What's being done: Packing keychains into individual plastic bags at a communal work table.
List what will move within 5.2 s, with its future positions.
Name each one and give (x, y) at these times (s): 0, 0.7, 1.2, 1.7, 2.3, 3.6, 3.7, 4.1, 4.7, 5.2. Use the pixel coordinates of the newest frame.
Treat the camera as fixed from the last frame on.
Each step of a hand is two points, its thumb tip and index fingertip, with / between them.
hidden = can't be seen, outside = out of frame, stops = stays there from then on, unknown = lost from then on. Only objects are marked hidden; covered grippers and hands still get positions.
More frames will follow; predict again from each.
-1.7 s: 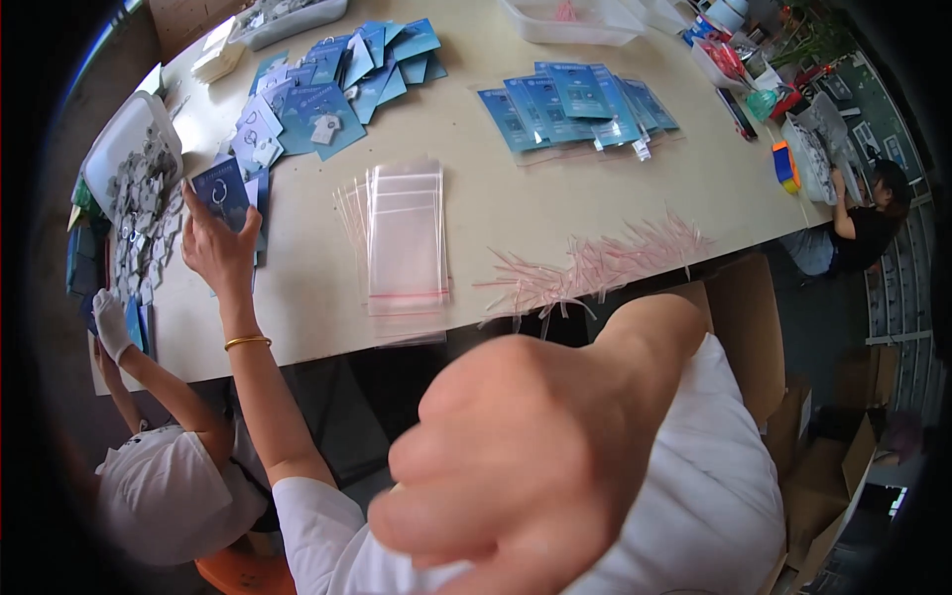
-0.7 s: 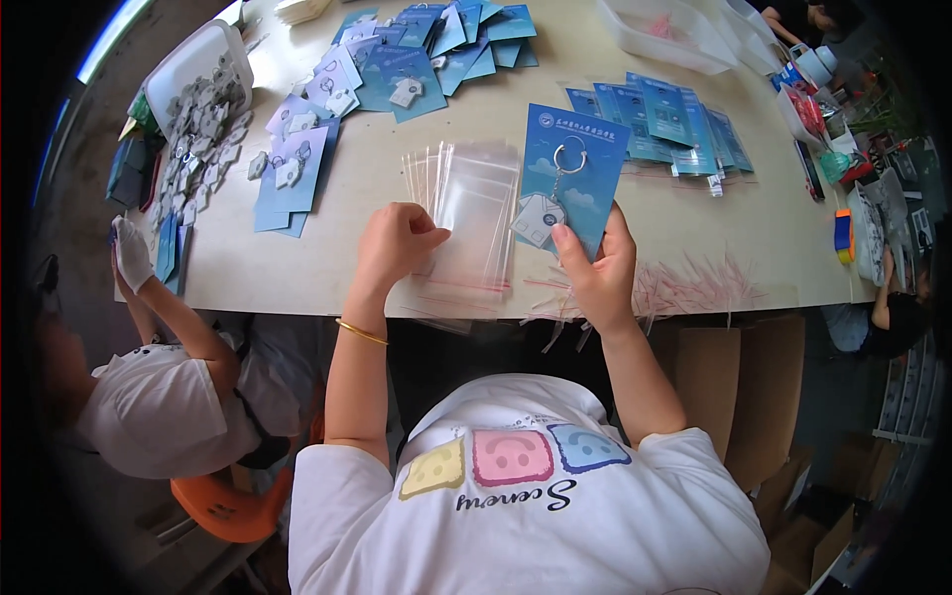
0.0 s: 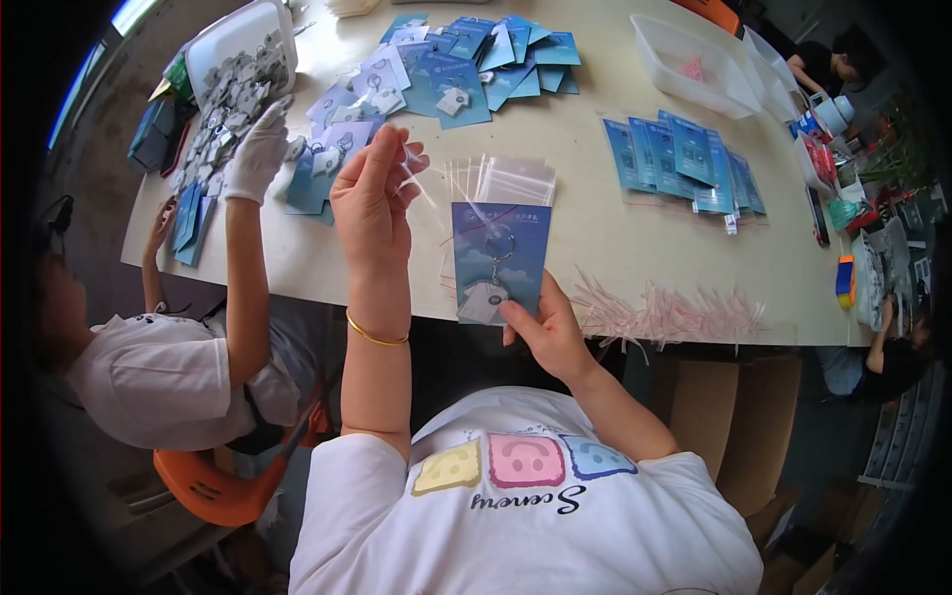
blue card with T-shirt keychain: (500, 263) (506, 223) (511, 175) (671, 147) (695, 155) stops
clear plastic bag: (454, 205) (497, 212) (511, 187) (670, 154) (695, 160) stops
blue card with T-shirt keychain: hidden (318, 132) (318, 132) (318, 132) (338, 111) (612, 170) (612, 171) (565, 225) (516, 223) (528, 178)
clear plastic bag: hidden hidden hidden (505, 230) (505, 230) (507, 228) (509, 229) (480, 198) (496, 185) (528, 186)
left hand: (380, 135)/(397, 135) (481, 191)/(488, 190) (503, 211)/(507, 218) (391, 129)/(368, 97) (336, 105)/(358, 114) (458, 207)/(458, 209) (459, 202)/(460, 205) (419, 143)/(428, 147) (471, 140)/(482, 142) (509, 170)/(516, 176)
right hand: (502, 307)/(500, 269) (521, 272)/(515, 232) (531, 257)/(547, 240) (681, 188)/(684, 172) (576, 199)/(578, 175) (634, 208)/(605, 191) (637, 210)/(606, 194) (595, 258)/(574, 244) (543, 261)/(526, 242) (551, 260)/(545, 244)

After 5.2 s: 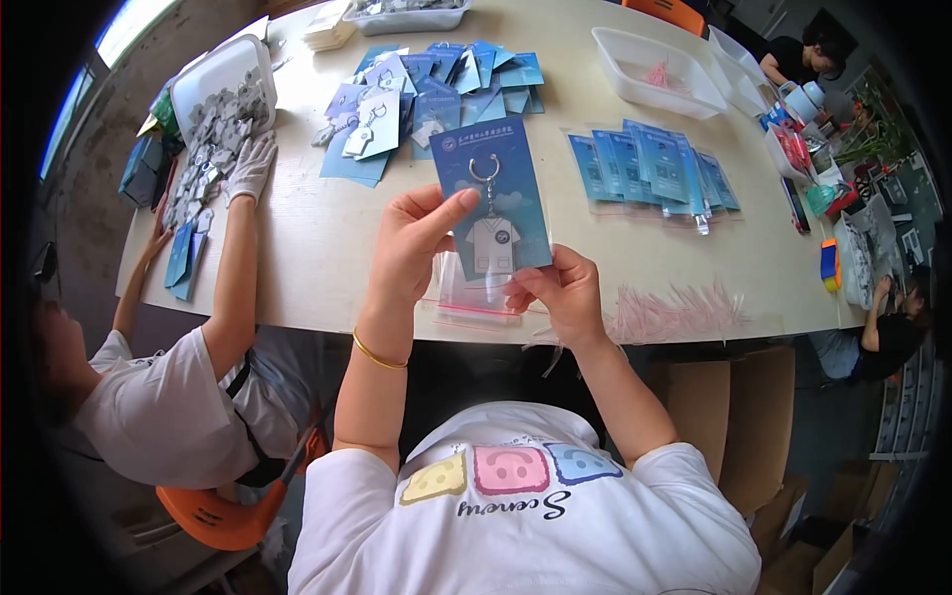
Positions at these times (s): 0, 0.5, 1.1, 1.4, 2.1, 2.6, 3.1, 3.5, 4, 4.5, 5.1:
blue card with T-shirt keychain: (492, 198) (598, 178) (616, 164) stops
clear plastic bag: (492, 205) (599, 186) (616, 170) stops
blue card with T-shirt keychain: (373, 123) (373, 123) (420, 146) (434, 141) (569, 208) (484, 260) (468, 265) (472, 259) (471, 245) (480, 224) (476, 175)
clear plastic bag: hidden (480, 254) (480, 254) (480, 254) (476, 253) (453, 216) (446, 215) (451, 217) (462, 217) (476, 218) (477, 184)
left hand: (472, 192)/(479, 197) (475, 165)/(455, 156) (445, 174)/(413, 152) (453, 215)/(410, 189) (428, 215)/(425, 221) (390, 133)/(396, 141) (392, 139)/(399, 144) (405, 143)/(413, 149) (392, 135)/(405, 136) (442, 165)/(447, 161) (482, 191)/(482, 206)
right hand: (520, 274)/(515, 260) (621, 207)/(615, 194) (457, 167)/(465, 171) (464, 155)/(467, 150) (592, 229)/(583, 225) (512, 279)/(503, 274) (504, 273)/(495, 266) (515, 265)/(507, 257) (501, 268)/(492, 257) (515, 234)/(504, 224) (520, 231)/(529, 228)

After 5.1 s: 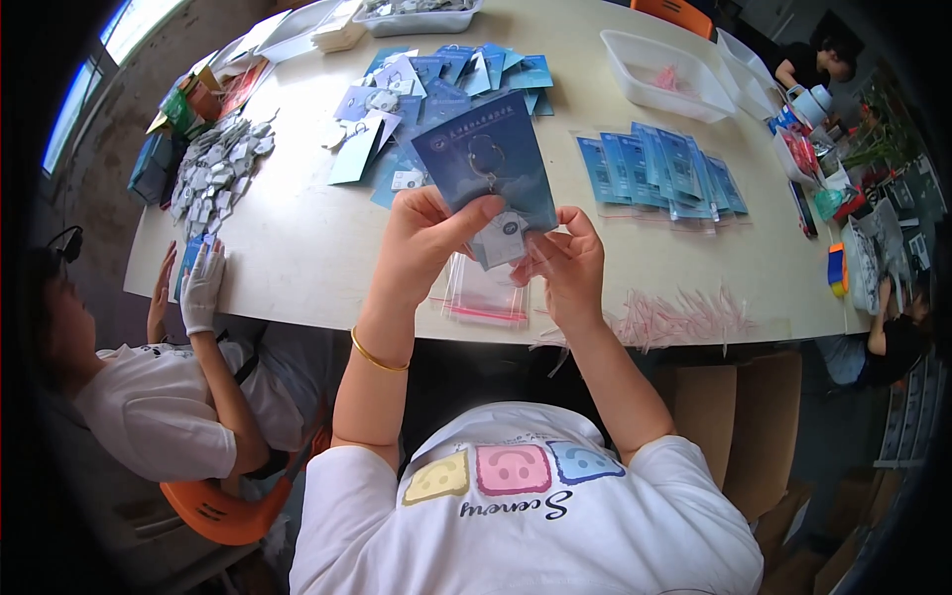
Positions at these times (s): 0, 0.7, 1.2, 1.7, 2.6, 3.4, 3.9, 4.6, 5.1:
blue card with T-shirt keychain: (486, 176) (679, 162) (672, 157) (672, 157) (672, 157) (672, 157) (672, 157) hidden hidden
clear plastic bag: (488, 184) (679, 167) (671, 161) (671, 161) (671, 161) (671, 161) (671, 161) hidden hidden
blue card with T-shirt keychain: (402, 177) (417, 161) (419, 161) (513, 188) (483, 298) (484, 261) (461, 202) (674, 139) (637, 150)
clear plastic bag: hidden (493, 252) (493, 252) (493, 252) (396, 223) (482, 241) (463, 211) (675, 144) (637, 154)
blue card with T-shirt keychain: (354, 152) (354, 152) (354, 152) (354, 152) (354, 152) (354, 152) (354, 152) (355, 149) (419, 157)
left hand: (492, 192)/(493, 206) (434, 197)/(400, 153) (441, 191)/(402, 135) (463, 230)/(441, 226) (368, 209)/(389, 209) (463, 232)/(474, 247) (464, 244)/(474, 254) (360, 166)/(338, 148) (415, 204)/(407, 172)
right hand: (530, 231)/(538, 229) (666, 169)/(683, 149) (453, 152)/(456, 144) (529, 225)/(533, 196) (506, 317)/(498, 297) (495, 292)/(484, 262) (498, 271)/(493, 273) (676, 176)/(692, 148) (431, 201)/(442, 187)

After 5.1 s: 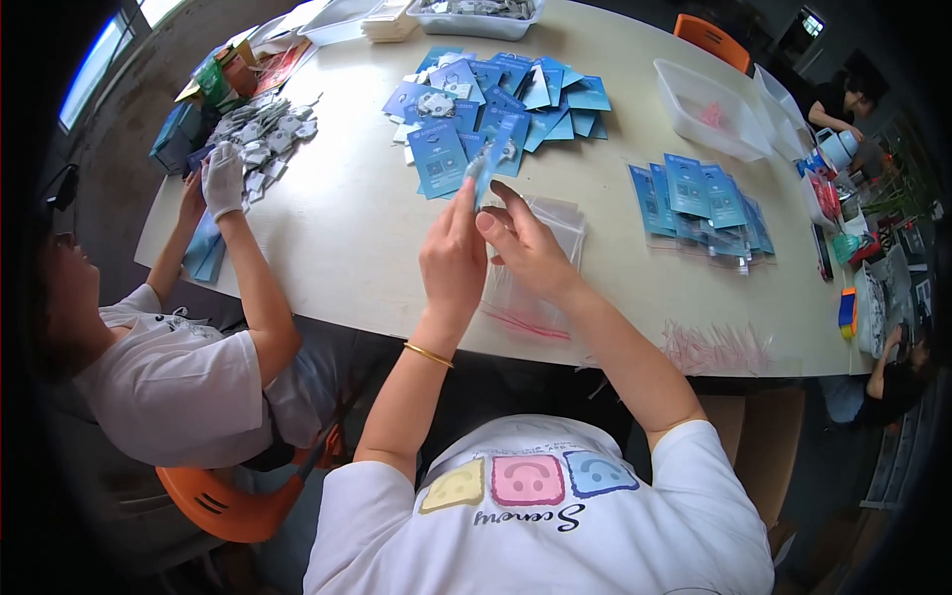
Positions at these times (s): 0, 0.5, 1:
blue card with T-shirt keychain: (483, 168) (577, 222) (620, 250)
left hand: (475, 216)/(471, 182) (552, 249)/(553, 223) (506, 275)/(482, 268)
right hand: (495, 215)/(500, 201) (589, 257)/(572, 224) (617, 288)/(617, 259)

